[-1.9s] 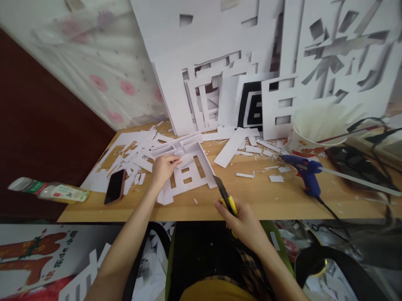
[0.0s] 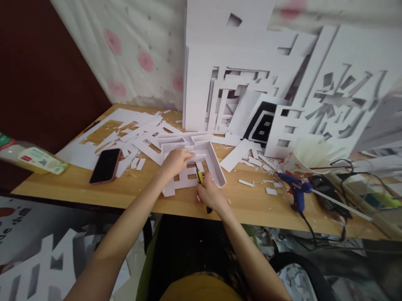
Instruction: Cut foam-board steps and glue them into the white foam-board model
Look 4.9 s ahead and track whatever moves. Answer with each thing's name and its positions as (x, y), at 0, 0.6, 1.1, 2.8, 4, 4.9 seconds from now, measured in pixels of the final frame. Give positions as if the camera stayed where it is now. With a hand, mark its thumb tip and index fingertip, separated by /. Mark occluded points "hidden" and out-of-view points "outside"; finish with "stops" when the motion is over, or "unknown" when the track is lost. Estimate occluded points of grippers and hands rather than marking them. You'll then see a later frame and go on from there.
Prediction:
yellow utility knife: hidden (202, 182) (201, 180) hidden (389, 275) (283, 229)
rectangular white foam-board piece: (197, 156) (196, 157) (196, 156) (197, 157) (247, 209) (248, 198)
left hand: (189, 156)/(197, 157) (186, 157)/(197, 157) (187, 156)/(197, 156) (189, 156)/(195, 160) (266, 200)/(266, 206) (249, 206)/(249, 204)

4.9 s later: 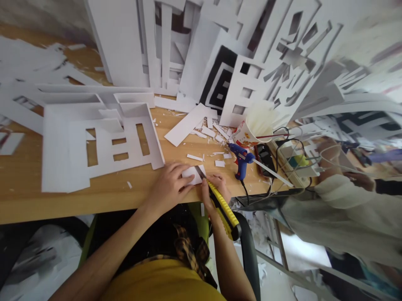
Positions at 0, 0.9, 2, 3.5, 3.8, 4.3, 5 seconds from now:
yellow utility knife: (221, 203) (219, 204) (217, 213) (215, 186) (196, 170) (189, 166) (189, 166)
rectangular white foam-board piece: (193, 175) (193, 175) (193, 175) (179, 188) (140, 200) (125, 227) (124, 202)
left hand: (193, 183)/(194, 180) (192, 182)/(192, 181) (192, 182)/(191, 181) (174, 198)/(171, 187) (136, 212)/(111, 197) (108, 228)/(130, 223) (130, 195)/(125, 218)
right hand: (205, 182)/(205, 180) (202, 181)/(202, 179) (202, 188)/(199, 185) (218, 172)/(210, 163) (202, 151)/(195, 151) (145, 215)/(152, 230) (167, 201)/(177, 218)

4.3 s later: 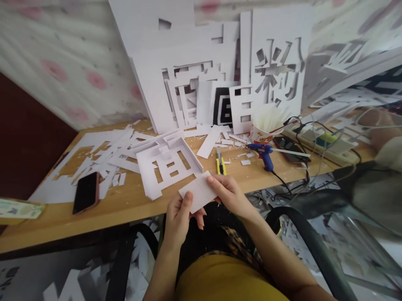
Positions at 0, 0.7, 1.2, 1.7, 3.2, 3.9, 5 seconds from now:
rectangular white foam-board piece: (198, 192) (192, 183) (219, 171) (180, 157) (168, 156) (166, 154) (168, 157)
small square white foam-board piece: hidden (219, 183) (205, 161) (193, 143) stops
left hand: (191, 190)/(197, 196) (195, 177)/(194, 194) (216, 169)/(218, 161) (173, 157)/(174, 156) (167, 154)/(169, 155) (166, 154)/(167, 153) (166, 157)/(170, 156)
right hand: (207, 177)/(211, 196) (214, 179)/(224, 192) (217, 178)/(221, 184) (246, 163)/(249, 170) (223, 173)/(223, 166) (223, 172)/(224, 167) (226, 171)/(227, 168)

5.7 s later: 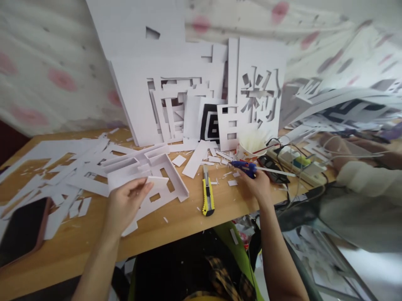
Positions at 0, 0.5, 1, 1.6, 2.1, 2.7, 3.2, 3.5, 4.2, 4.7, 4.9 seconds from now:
blue hot glue gun: (246, 169) (244, 198) (236, 205) (237, 204) (236, 205) (235, 205) (236, 205) (236, 206) (237, 174) stops
rectangular white foam-board piece: (157, 182) (193, 206) (189, 208) (186, 205) (183, 204) (182, 203) (184, 202) (185, 202) (182, 203) (140, 174) (144, 173)
left hand: (153, 184)/(151, 182) (190, 209)/(185, 206) (188, 212)/(182, 208) (183, 210)/(179, 206) (180, 209)/(175, 204) (177, 209)/(173, 202) (182, 208)/(177, 201) (182, 207)/(178, 203) (177, 208)/(173, 204) (134, 178)/(128, 170) (139, 173)/(142, 170)
right hand: (239, 170)/(244, 175) (249, 196)/(236, 202) (239, 203)/(229, 202) (237, 204)/(228, 194) (236, 206)/(228, 200) (237, 207)/(228, 197) (237, 207)/(228, 203) (236, 208)/(230, 210) (232, 172)/(235, 179) (233, 198)/(239, 194) (192, 207)/(195, 193)

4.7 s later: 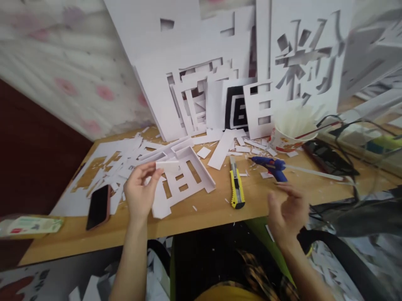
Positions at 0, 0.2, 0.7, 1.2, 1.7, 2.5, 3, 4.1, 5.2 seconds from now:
rectangular white foam-board piece: (168, 167) (171, 165) (177, 168) stops
left hand: (163, 170)/(158, 164) (167, 166)/(170, 163) (173, 167)/(177, 166) stops
right hand: (267, 192)/(276, 188) (220, 199)/(221, 185) (212, 201)/(210, 190) (213, 201)/(211, 191) (214, 201)/(212, 192) (214, 200)/(212, 192) (215, 200)/(212, 193) (215, 201)/(213, 197) (214, 200)/(213, 198)

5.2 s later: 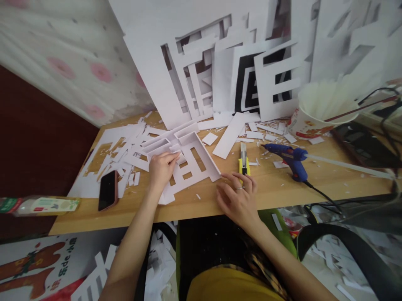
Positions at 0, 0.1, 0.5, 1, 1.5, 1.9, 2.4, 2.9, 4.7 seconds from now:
left hand: (178, 156)/(182, 156) (178, 156)/(182, 156) (178, 156)/(181, 156) (178, 156)/(181, 156) (175, 154)/(177, 153) (176, 156)/(179, 156) (176, 156)/(179, 156) (176, 155)/(180, 155) (172, 156)/(174, 152)

